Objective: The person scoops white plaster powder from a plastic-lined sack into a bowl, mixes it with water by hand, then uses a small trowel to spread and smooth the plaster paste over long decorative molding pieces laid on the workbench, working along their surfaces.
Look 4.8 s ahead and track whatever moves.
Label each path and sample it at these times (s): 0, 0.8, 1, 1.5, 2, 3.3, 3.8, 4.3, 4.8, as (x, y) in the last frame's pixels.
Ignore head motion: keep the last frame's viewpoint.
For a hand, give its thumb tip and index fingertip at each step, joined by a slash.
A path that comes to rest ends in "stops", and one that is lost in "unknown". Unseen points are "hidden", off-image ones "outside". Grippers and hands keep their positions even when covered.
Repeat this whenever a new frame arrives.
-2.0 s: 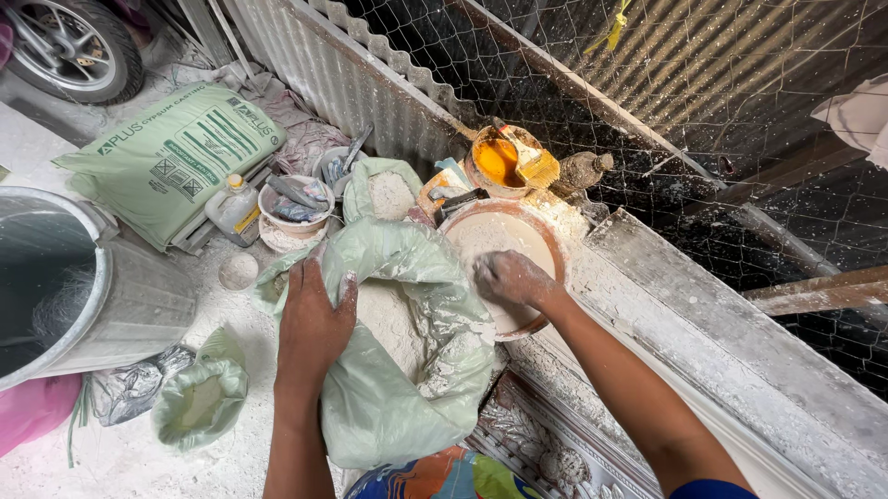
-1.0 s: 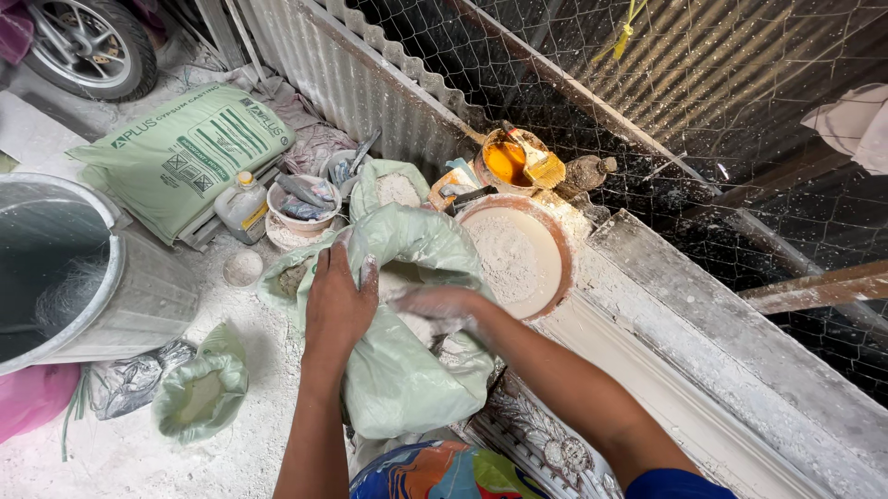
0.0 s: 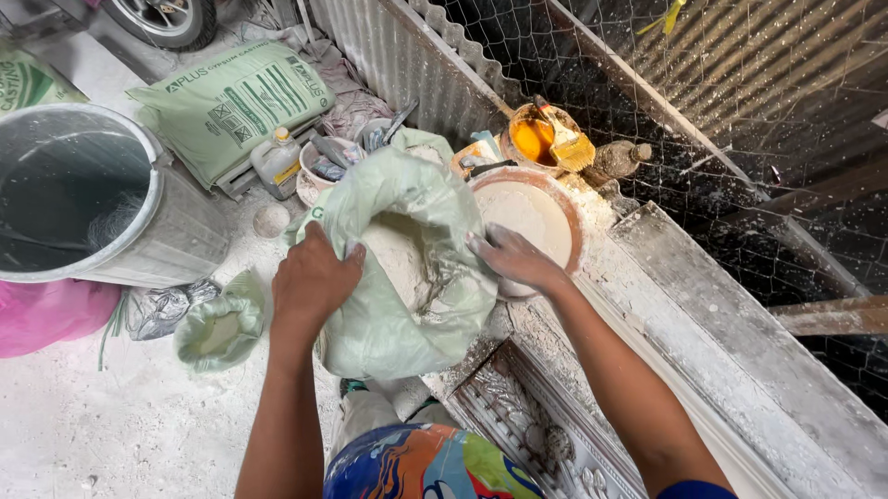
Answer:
open green sack of plaster powder: (400, 263) (380, 273) (362, 294) (156, 425) (73, 445) (76, 359) hidden hidden hidden
left hand: (361, 248)/(320, 240) (366, 237)/(379, 234) (335, 264)/(355, 261) (105, 404)/(137, 380) (68, 472)/(85, 464) (201, 422)/(197, 384) (378, 341)/(373, 309) (496, 227)/(499, 207) (491, 234)/(492, 216)
right hand: (470, 239)/(484, 250) (443, 273)/(458, 247) (501, 291)/(517, 266) (368, 377)/(377, 354) (199, 438)/(212, 419) (269, 429)/(294, 415) (422, 423)/(439, 405) (549, 281)/(543, 280) (565, 265)/(555, 264)

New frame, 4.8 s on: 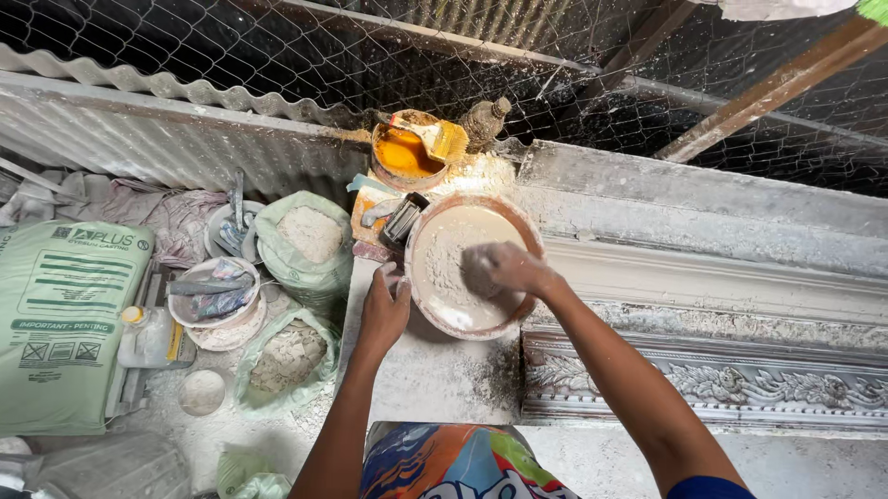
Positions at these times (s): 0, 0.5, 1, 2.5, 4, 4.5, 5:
terracotta-colored plaster mixing bucket: (472, 263) (473, 264) (468, 275) (395, 372) stops
small metal trowel: hidden hidden hidden (437, 233) (623, 259) (552, 248) (500, 241)
left hand: (407, 282)/(392, 264) (420, 256)/(391, 250) (410, 240)/(397, 242) (457, 254)/(452, 246) (609, 261)/(598, 266) (539, 245)/(538, 254) (492, 243)/(478, 225)
right hand: (481, 255)/(472, 257) (526, 245)/(541, 245) (523, 257)/(532, 274) (474, 355)/(470, 339) (631, 269)/(615, 255) (562, 256)/(549, 249) (507, 248)/(501, 243)

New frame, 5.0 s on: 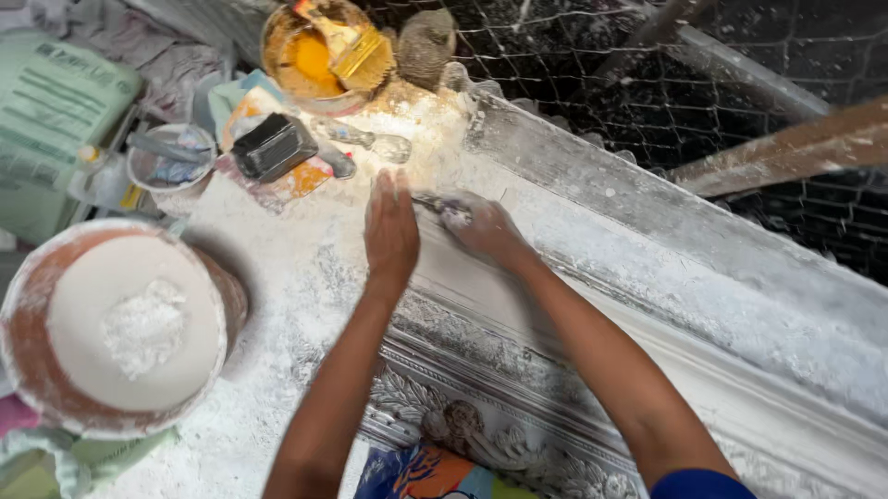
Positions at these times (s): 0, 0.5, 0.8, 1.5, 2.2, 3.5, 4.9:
small metal trowel: (441, 207) (506, 248) (524, 241) (680, 308) (677, 319) (886, 416) outside
long plain white plaster molding: (652, 353) (652, 353) (652, 353) (652, 353) (652, 353) (652, 353) outside
left hand: (415, 206)/(403, 178) (503, 254)/(505, 246) (531, 261)/(548, 248) (688, 338)/(683, 310) (675, 346)/(691, 328) (887, 436)/(886, 427) outside
right hand: (443, 219)/(447, 209) (672, 368)/(706, 357) (691, 395)/(741, 384) (738, 412)/(769, 397) (795, 442)/(846, 437) outside outside

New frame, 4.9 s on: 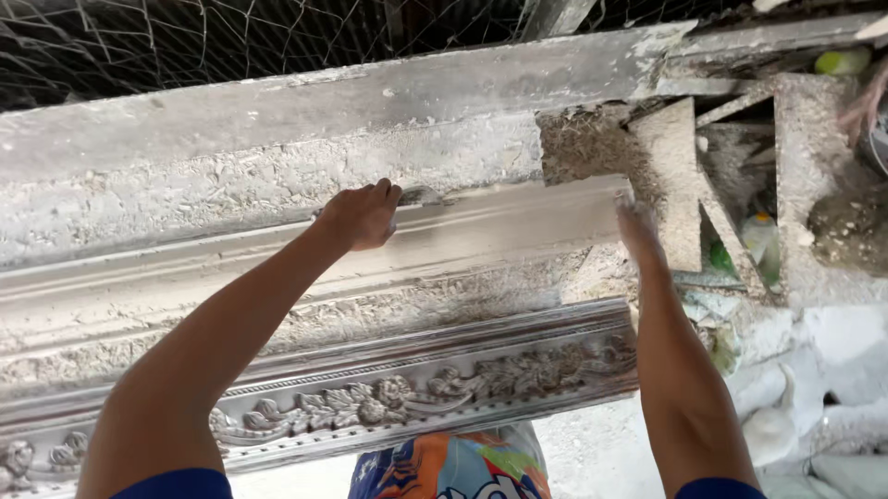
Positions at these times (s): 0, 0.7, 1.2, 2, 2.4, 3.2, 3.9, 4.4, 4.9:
small metal trowel: (402, 198) (388, 210) (505, 197) (404, 233) (383, 282) (410, 262) (546, 235) (582, 230) (595, 227)
long plain white plaster molding: (347, 254) (339, 277) (331, 285) (307, 240) (308, 244) (324, 227) stops
left hand: (390, 223)/(389, 193) (349, 227)/(388, 223) (493, 213)/(498, 204) (389, 259)/(385, 240) (360, 319)/(373, 300) (394, 288)/(394, 282) (530, 259)/(528, 261) (560, 254)/(560, 250) (577, 253)/(577, 244)
right hand: (613, 195)/(615, 213) (600, 227)/(606, 240) (610, 228)/(608, 249) (602, 166)/(594, 192) (611, 187)/(604, 199) (596, 256)/(619, 234) (574, 260)/(580, 250) (621, 226)/(622, 211) (622, 194)/(625, 181)

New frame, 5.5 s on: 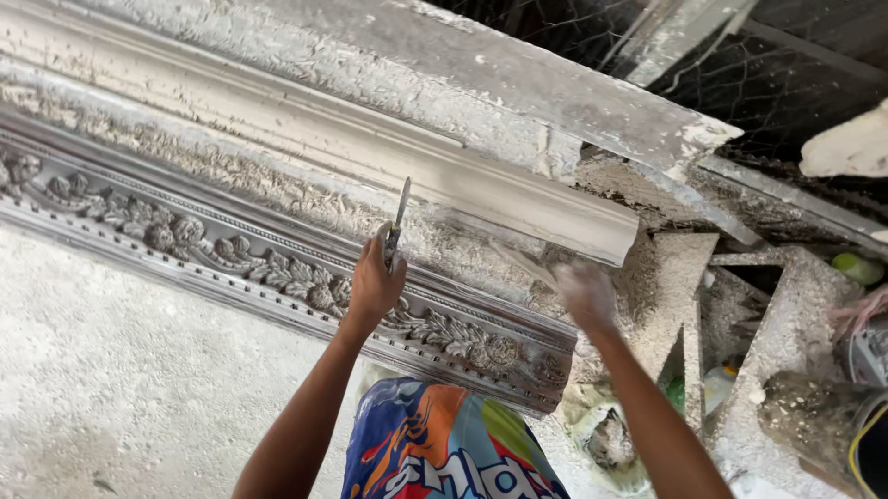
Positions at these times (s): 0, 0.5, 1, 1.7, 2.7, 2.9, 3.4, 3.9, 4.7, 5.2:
small metal trowel: (398, 222) (379, 232) (271, 165) outside outside outside outside outside outside (12, 41)
long plain white plaster molding: (326, 132) (326, 132) (326, 132) (199, 70) (125, 35) outside outside outside (384, 151) (384, 151)
left hand: (398, 257)/(384, 224) (396, 256)/(366, 235) (287, 189)/(275, 192) outside outside outside outside outside outside outside/(8, 60)
right hand: (561, 278)/(562, 278) (567, 239)/(570, 241) (395, 190)/(402, 172) (159, 109)/(173, 62) (112, 54)/(150, 28) outside outside outside (82, 80)/(135, 86) (74, 86)/(115, 76)

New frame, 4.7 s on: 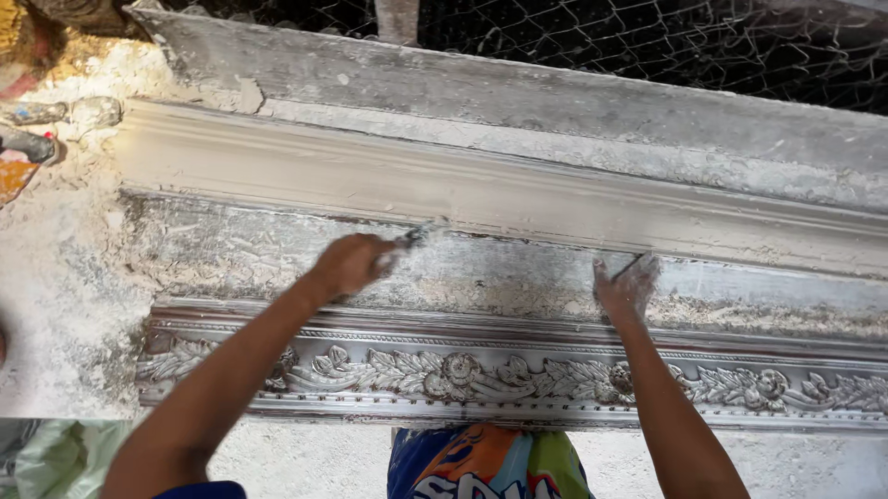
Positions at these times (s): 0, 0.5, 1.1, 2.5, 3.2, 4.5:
small metal trowel: (412, 238) (599, 255) (733, 266) (821, 279) (855, 283) outside
left hand: (394, 263)/(403, 249) (574, 280)/(582, 271) (708, 290)/(707, 281) (797, 294)/(806, 284) (826, 302)/(835, 288) outside
right hand: (597, 260)/(651, 254) (606, 271)/(645, 251) (706, 279)/(740, 263) (884, 300)/outside outside outside

